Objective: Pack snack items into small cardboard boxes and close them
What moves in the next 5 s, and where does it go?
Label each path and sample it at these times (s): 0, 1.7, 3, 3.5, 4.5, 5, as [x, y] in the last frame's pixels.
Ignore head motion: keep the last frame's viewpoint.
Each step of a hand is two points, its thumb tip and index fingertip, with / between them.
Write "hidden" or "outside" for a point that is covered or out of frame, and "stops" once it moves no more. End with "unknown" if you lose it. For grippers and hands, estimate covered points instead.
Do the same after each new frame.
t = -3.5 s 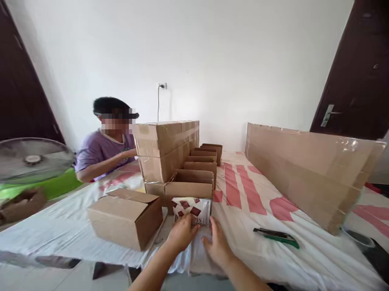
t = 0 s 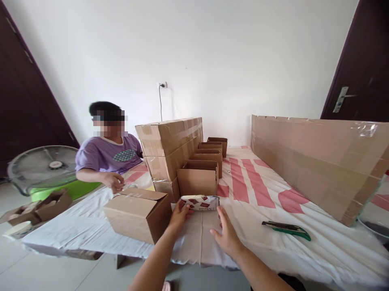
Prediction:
small taped cardboard box: [138, 213] [141, 214] [224, 218] stops
right hand: [214, 230]/[217, 208] [212, 243]/[209, 227] [250, 209]/[249, 201] [238, 241]/[238, 228] [208, 271]/[202, 274] [206, 272]/[203, 276]

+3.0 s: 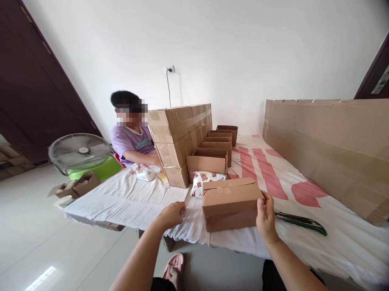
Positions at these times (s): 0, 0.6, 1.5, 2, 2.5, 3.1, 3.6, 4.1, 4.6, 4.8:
green utility knife: [301, 222] [301, 222] [301, 222] [301, 222] [301, 222] [301, 222] [296, 219] [246, 184] [240, 190] [256, 193]
left hand: [178, 219]/[184, 214] [181, 214]/[187, 213] [166, 179]/[164, 179] [169, 189]/[167, 186] [174, 185]/[171, 185] [212, 202]/[215, 196] [208, 199]/[210, 191] stops
right hand: [260, 199]/[259, 191] [246, 230]/[248, 218] [216, 253]/[211, 255] [214, 254]/[211, 256] [214, 252]/[210, 253] [215, 259]/[212, 253] [297, 219]/[295, 211] [254, 184]/[244, 179] [246, 188]/[235, 187] [268, 192]/[251, 192]

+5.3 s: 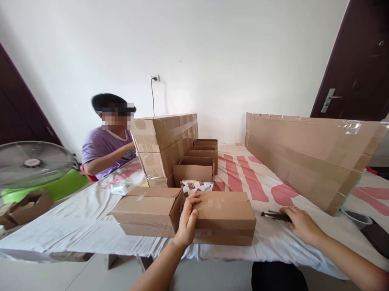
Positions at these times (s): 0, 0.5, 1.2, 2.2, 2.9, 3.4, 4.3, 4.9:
small taped cardboard box: [222, 217] [223, 218] [224, 219] [223, 220] [222, 219] [221, 221] [227, 235] [228, 222]
green utility knife: [281, 216] hidden hidden hidden hidden [288, 231] stops
left hand: [196, 208]/[200, 202] [196, 209]/[201, 204] [195, 210]/[196, 199] [195, 210]/[198, 199] [196, 211]/[198, 198] [184, 206]/[197, 198] [198, 211]/[202, 208] [199, 215]/[199, 194]
right hand: [290, 220]/[279, 212] [230, 194]/[225, 192] [216, 207]/[211, 207] [217, 200]/[209, 205] [210, 198]/[209, 204] [221, 217]/[216, 212] [238, 278]/[249, 246] [243, 240]/[236, 219]

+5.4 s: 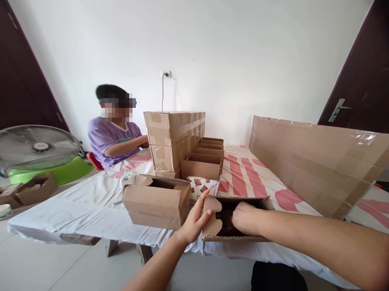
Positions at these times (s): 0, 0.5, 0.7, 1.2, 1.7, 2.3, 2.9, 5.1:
small taped cardboard box: [236, 220] [236, 217] [231, 217] [236, 218] [227, 205] [228, 207] [228, 207] [208, 170]
red snack packet: [235, 224] [232, 223] [231, 209] [239, 200] [240, 169] [222, 169] [218, 160] [219, 186]
left hand: [210, 209]/[208, 190] [208, 204]/[206, 187] [200, 198]/[199, 186] [212, 236]/[203, 188] [213, 215]/[198, 187] [215, 155]/[217, 161] [216, 151]/[212, 152] [196, 198]/[196, 185]
right hand: [242, 226]/[240, 230] [238, 218]/[236, 221] [237, 198]/[237, 202] [241, 192]/[241, 196] [255, 164]/[254, 167] [241, 169]/[238, 173] [223, 154]/[225, 155] [222, 186]/[226, 184]

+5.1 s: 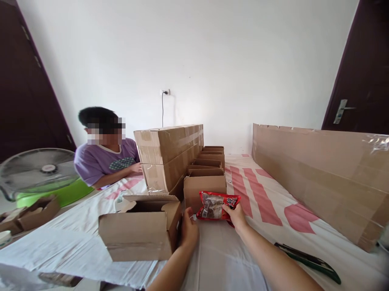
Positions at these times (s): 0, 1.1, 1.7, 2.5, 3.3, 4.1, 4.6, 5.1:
small taped cardboard box: [141, 229] [150, 229] [199, 245] [224, 249] [229, 254] stops
green utility knife: [309, 261] [309, 261] [309, 261] [292, 248] [240, 220] [306, 268] [305, 272] [303, 278]
red snack packet: [218, 206] hidden [201, 206] stops
left hand: [194, 220]/[194, 204] [138, 207]/[138, 200] [179, 222]/[184, 218] [195, 224]/[204, 219] [197, 229]/[204, 218] stops

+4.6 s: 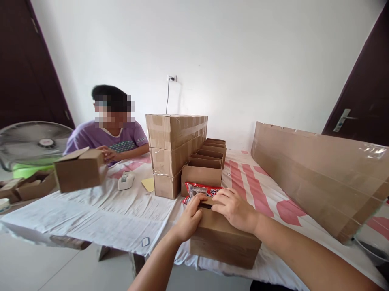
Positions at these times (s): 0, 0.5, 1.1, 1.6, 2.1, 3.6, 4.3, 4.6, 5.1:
small taped cardboard box: [225, 235] [226, 234] [224, 228] [226, 230] [235, 235] [239, 237] [216, 213] [213, 212] [208, 214]
yellow cartoon snack box: hidden hidden hidden hidden [233, 227] [228, 218] [257, 178] [276, 189] [245, 219]
left hand: [200, 211]/[207, 200] [201, 210]/[209, 201] [203, 208]/[208, 200] [201, 203]/[200, 195] [215, 236]/[211, 234] [215, 251]/[210, 197] [199, 228]/[191, 188] [197, 225]/[191, 187] [197, 221]/[190, 188]
right hand: [216, 207]/[212, 211] [247, 199]/[246, 200] [295, 282]/[289, 286] [281, 257]/[275, 251] [253, 218]/[243, 225] [228, 219]/[222, 219] [269, 183]/[271, 174] [289, 200]/[289, 189] [265, 234]/[267, 209]

